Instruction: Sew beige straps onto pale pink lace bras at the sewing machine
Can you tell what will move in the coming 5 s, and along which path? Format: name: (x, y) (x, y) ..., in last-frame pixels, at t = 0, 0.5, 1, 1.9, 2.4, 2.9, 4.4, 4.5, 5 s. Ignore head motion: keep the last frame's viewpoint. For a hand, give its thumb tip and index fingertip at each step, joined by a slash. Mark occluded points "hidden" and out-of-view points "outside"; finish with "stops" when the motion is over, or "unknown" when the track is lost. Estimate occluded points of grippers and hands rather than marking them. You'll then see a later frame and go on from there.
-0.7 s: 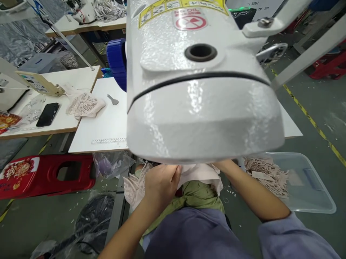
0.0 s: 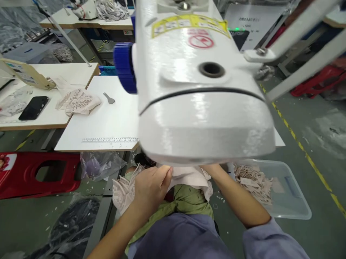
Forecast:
pale pink lace bra with beige straps: (189, 178) (186, 177) (191, 177) (190, 198) (197, 213) (182, 193) (184, 222) (184, 220) (180, 210)
left hand: (170, 168)/(170, 172) (169, 169)/(172, 166) (175, 168)/(178, 170) (189, 200)/(186, 197) (191, 218)/(192, 221) (137, 179)/(132, 186) (187, 207)/(175, 205) (182, 201)/(171, 203) (181, 198)/(176, 203)

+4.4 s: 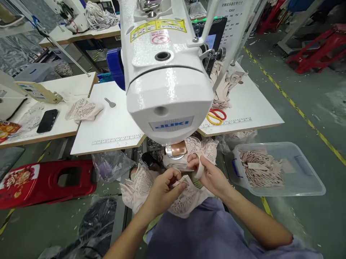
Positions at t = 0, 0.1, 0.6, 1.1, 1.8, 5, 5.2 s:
pale pink lace bra with beige straps: (187, 196) (187, 195) (182, 187) (186, 184) (187, 194) (185, 168) (187, 165)
left hand: (188, 183)/(178, 184) (184, 180)/(175, 183) (183, 178)/(179, 183) (187, 179)/(180, 186) (186, 179)/(178, 188) (172, 158)/(176, 154) (173, 158)/(178, 154)
right hand: (201, 155)/(190, 168) (199, 161)/(188, 169) (187, 183)/(183, 184) (184, 176)/(178, 175) (184, 172)/(179, 176) (176, 133)/(178, 133) (175, 132)/(175, 131)

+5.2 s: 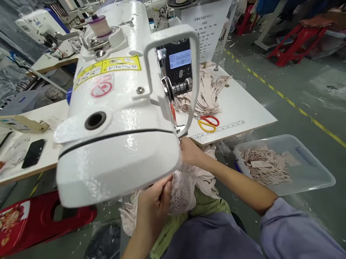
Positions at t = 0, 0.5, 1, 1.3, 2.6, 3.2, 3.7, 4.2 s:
pale pink lace bra with beige straps: (183, 190) (185, 188) (185, 189) (184, 189) (188, 185) (178, 191) (179, 192) (177, 194)
left hand: (166, 184)/(172, 176) (170, 185)/(173, 176) (169, 186)/(172, 174) (167, 186)/(165, 173) (181, 183)/(174, 167) (164, 179)/(162, 170) (167, 183)/(164, 189) (162, 182)/(163, 182)
right hand: (165, 152)/(166, 151) (166, 151)/(167, 152) (169, 150)/(169, 152) (170, 152)/(171, 154) (170, 149)/(169, 151) (176, 170)/(179, 164) (175, 173)/(179, 165) (173, 172)/(176, 163)

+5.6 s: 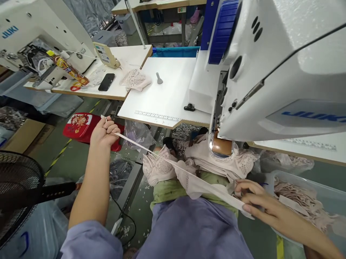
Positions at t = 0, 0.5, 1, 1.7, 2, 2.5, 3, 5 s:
pale pink lace bra with beige straps: (190, 181) (186, 173) (191, 175) (204, 184) (196, 186) (187, 181) (169, 172) (163, 169)
pale pink lace bra: (224, 160) (224, 160) (224, 160) (224, 160) (224, 160) (224, 160) (224, 160) (220, 209)
right hand: (241, 202)/(240, 208) (235, 197)/(240, 199) (243, 208)/(237, 199) (238, 196)/(226, 182) (229, 192)/(222, 181) (240, 214)/(230, 197) (263, 222)/(253, 207) (262, 225)/(264, 230)

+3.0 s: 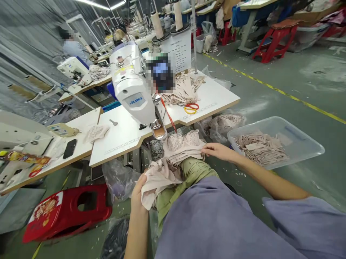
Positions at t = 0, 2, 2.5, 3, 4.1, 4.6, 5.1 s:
red and yellow scissors: (190, 108) (190, 108) (186, 109) (205, 149) (192, 172) stops
pale pink lace bra: (184, 145) (199, 176) (187, 170) stops
left hand: (147, 176)/(148, 175) (180, 175)/(179, 179) (171, 164)/(176, 169) (172, 166)/(176, 171) (179, 168)/(181, 167) stops
right hand: (199, 154)/(197, 153) (212, 161)/(216, 163) (187, 110)/(188, 108) (200, 149)/(196, 141) (196, 177)/(186, 165) (193, 171)/(187, 163) (192, 173)/(187, 165)

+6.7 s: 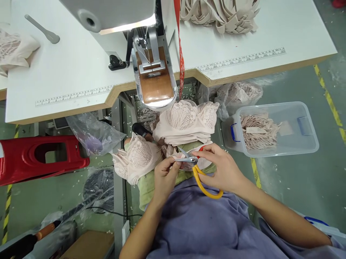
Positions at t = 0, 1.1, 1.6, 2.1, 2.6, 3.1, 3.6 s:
left hand: (180, 161)/(183, 158) (179, 166)/(183, 165) (180, 162)/(180, 164) (182, 164)/(183, 163) (182, 164)/(183, 163) (183, 164)/(184, 165) (182, 166)/(185, 167)
right hand: (197, 170)/(191, 153) (196, 171)/(190, 157) (203, 172)/(196, 158) (200, 173)/(194, 158) (199, 172)/(193, 156) (196, 172)/(189, 157) (194, 173)/(188, 158)

